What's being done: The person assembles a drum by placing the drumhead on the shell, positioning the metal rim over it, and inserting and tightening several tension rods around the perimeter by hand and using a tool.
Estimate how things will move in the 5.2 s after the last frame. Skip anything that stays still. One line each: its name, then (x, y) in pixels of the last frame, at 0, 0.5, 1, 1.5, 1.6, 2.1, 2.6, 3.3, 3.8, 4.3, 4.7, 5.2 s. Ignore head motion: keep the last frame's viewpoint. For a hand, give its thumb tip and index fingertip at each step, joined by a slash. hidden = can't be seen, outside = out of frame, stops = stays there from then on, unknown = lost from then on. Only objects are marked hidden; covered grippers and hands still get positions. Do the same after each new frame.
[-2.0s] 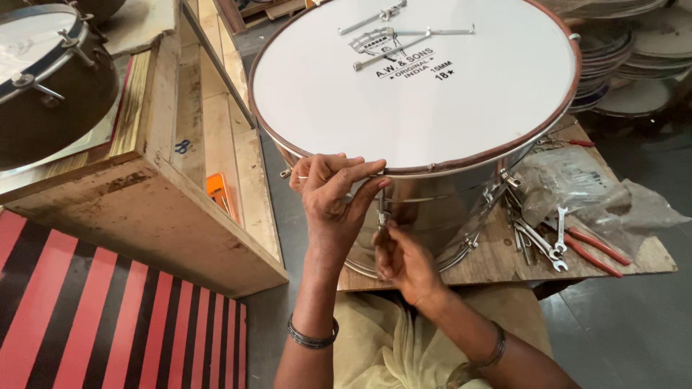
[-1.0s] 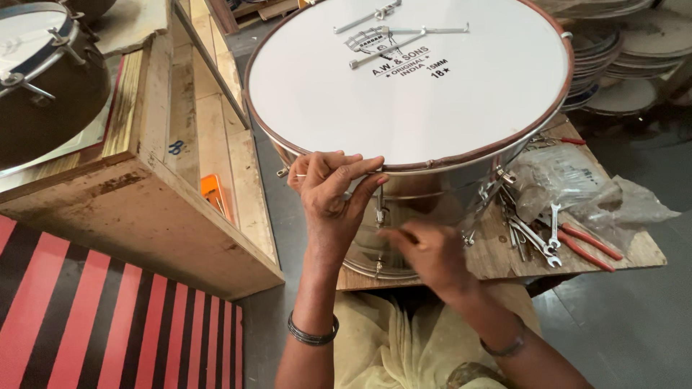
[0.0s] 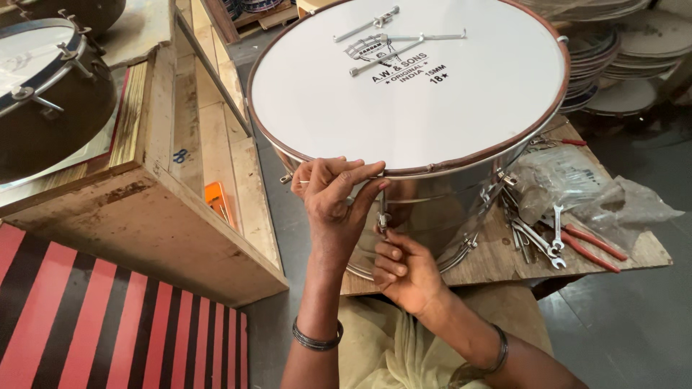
hooked metal tension rod: (383, 200) (382, 199) (383, 200) (381, 200) (381, 199) (380, 199) (379, 199) (369, 194) stops
hooked metal tension rod: (387, 56) (387, 56) (387, 56) (387, 56) (387, 56) (387, 56) (387, 56) (387, 56) (358, 47) (364, 63) (418, 50) (421, 17)
left hand: (388, 183)/(379, 165) (388, 182)/(378, 164) (388, 184)/(378, 167) (384, 184)/(377, 165) (383, 183)/(374, 163) (380, 180)/(376, 167) (382, 180)/(376, 167) (358, 102)/(350, 94) (337, 78)/(314, 77) (339, 73)/(330, 80) (382, 57)/(378, 65) (427, 31)/(429, 22)
right hand: (395, 232)/(386, 234) (389, 227)/(379, 236) (393, 234)/(378, 233) (392, 231)/(378, 233) (393, 231)/(382, 233) (389, 227)/(381, 232) (387, 227)/(377, 231) (406, 253)/(384, 267) (376, 80)/(339, 56) (391, 96)/(378, 94) (422, 77)/(411, 60) (438, 84)/(446, 75)

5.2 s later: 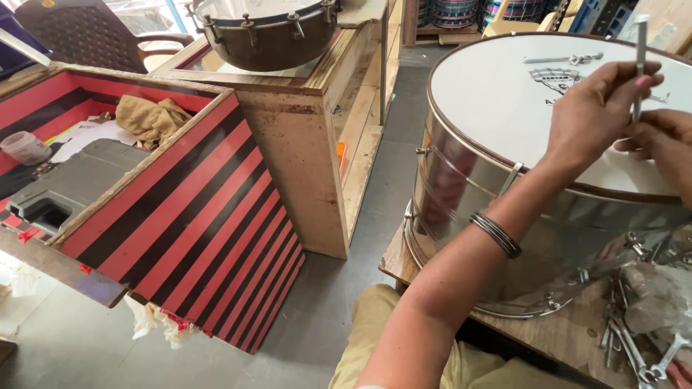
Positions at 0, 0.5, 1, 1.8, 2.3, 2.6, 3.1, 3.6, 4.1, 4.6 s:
hooked metal tension rod: (640, 67) (630, 72) (641, 70) (649, 71) (652, 68) (670, 83) (687, 77) outside outside outside
left hand: (644, 78)/(649, 72) (653, 84)/(646, 82) (658, 101)/(647, 90) (654, 92)/(649, 78) (665, 104)/(652, 97) (654, 105)/(659, 83) (671, 116)/(655, 106) outside/(680, 119) outside/(681, 161) outside/(682, 159)
right hand: (621, 136)/(633, 132) (624, 135)/(615, 143) (640, 133)/(626, 148) (646, 132)/(630, 140) (643, 134)/(630, 143) (641, 136)/(634, 148) outside outside outside outside

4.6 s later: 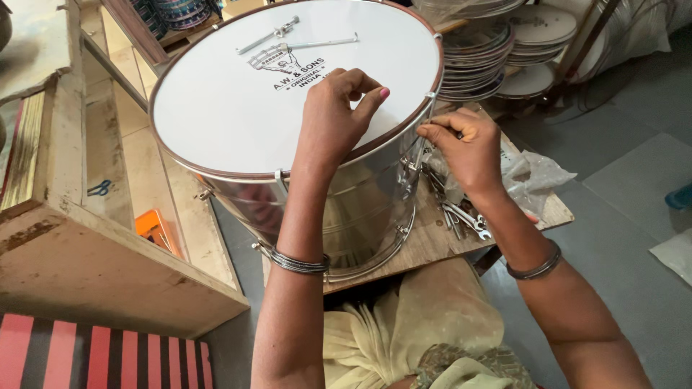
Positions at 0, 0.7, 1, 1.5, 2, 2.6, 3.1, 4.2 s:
hooked metal tension rod: (426, 124) (412, 133) (414, 138) (422, 134) (418, 141) (421, 142) stops
left hand: (384, 91)/(377, 90) (410, 105)/(397, 106) (424, 109)/(402, 113) (428, 111)/(407, 116) (426, 109)/(407, 114) (426, 106)/(408, 112) stops
right hand: (421, 128)/(424, 122) (407, 146)/(419, 141) (423, 157)/(433, 159) (436, 224)/(428, 222) (422, 186)/(418, 178) (424, 187)/(419, 179) (424, 181)/(414, 179) (427, 172)/(420, 177)

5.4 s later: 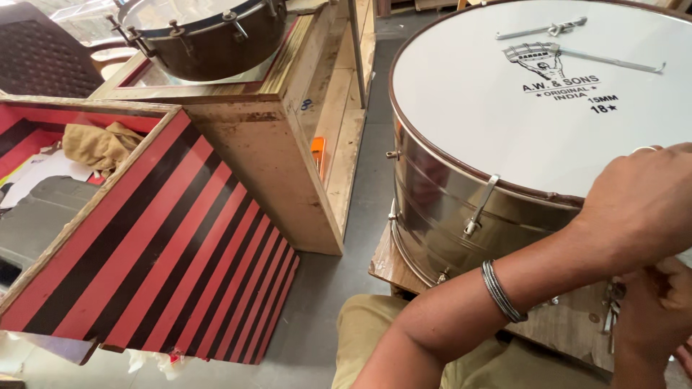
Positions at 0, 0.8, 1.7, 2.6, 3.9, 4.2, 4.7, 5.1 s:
left hand: (691, 200)/(681, 194) outside/(680, 190) outside/(687, 194) outside (671, 198)/(654, 190) outside/(682, 184) outside/(676, 191) (391, 143)/(383, 128)
right hand: (624, 259)/(624, 265) (641, 272)/(635, 273) (653, 252)/(648, 253) (634, 263)/(641, 273) (621, 265)/(616, 262) (625, 266)/(626, 269) (605, 281)/(617, 269) (531, 294)/(562, 263)

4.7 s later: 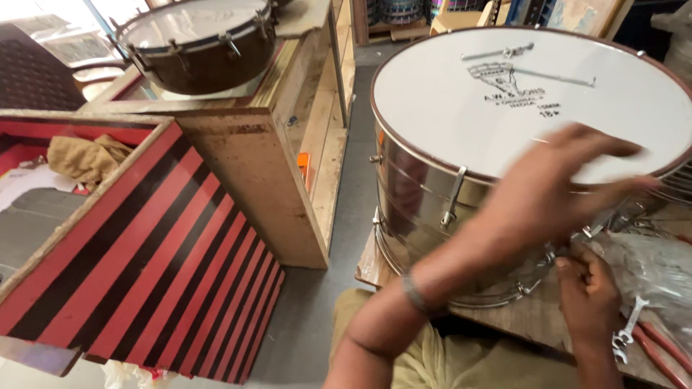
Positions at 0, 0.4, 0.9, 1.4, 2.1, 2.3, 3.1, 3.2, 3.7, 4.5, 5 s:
large steel drum with white head: (519, 162) (507, 158) (503, 161) (517, 161) (520, 164) (521, 167) (515, 151) stops
hooked metal tension rod: (554, 78) (554, 78) (554, 78) (554, 78) (554, 78) (554, 78) (554, 78) (505, 51) (488, 69) (576, 76) (558, 51)
left hand: (621, 198)/(607, 170) (372, 146)/(364, 134) (372, 164)/(374, 159) (376, 174)/(380, 166) (460, 231)/(445, 232) (491, 241)/(474, 240) (513, 123)/(502, 112) (508, 124)/(501, 114) (472, 95)/(481, 85) (501, 103)/(503, 83) (453, 56)/(443, 47)
right hand: (565, 267)/(575, 255) (503, 282)/(528, 252) (475, 284)/(522, 255) (497, 288)/(544, 257) (583, 262)/(612, 214) (592, 245)/(599, 213) (532, 90)/(531, 60) (524, 91)/(519, 65) (512, 83)/(499, 88) (600, 67)/(597, 61) (561, 100)/(545, 105)

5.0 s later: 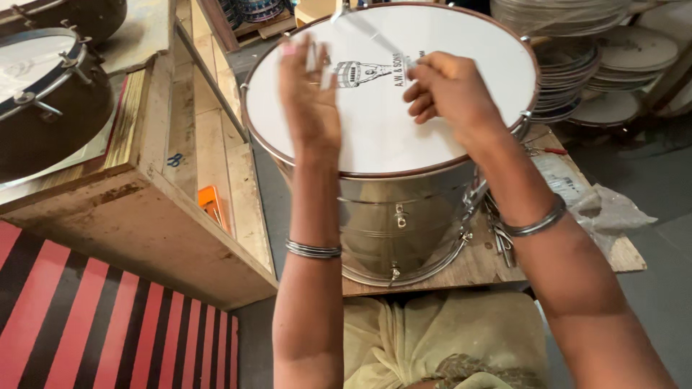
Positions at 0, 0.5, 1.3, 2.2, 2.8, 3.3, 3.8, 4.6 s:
hooked metal tension rod: (375, 36) (333, 62) (345, 72) (358, 58) (399, 44) (389, 63) (345, 81) (426, 190)
left hand: (299, 50)/(289, 39) (389, 64)/(383, 46) (399, 75)/(397, 66) (375, 69)/(373, 63) (362, 72)/(360, 57) (353, 72)/(346, 69) (304, 118)/(322, 99) (398, 197)/(396, 187)
right hand: (417, 69)/(407, 77) (402, 103)/(400, 100) (402, 112)/(400, 110) (385, 109)/(384, 114) (375, 106)/(386, 109) (377, 110)/(390, 118) (384, 112)/(389, 119) (389, 105)/(395, 113)

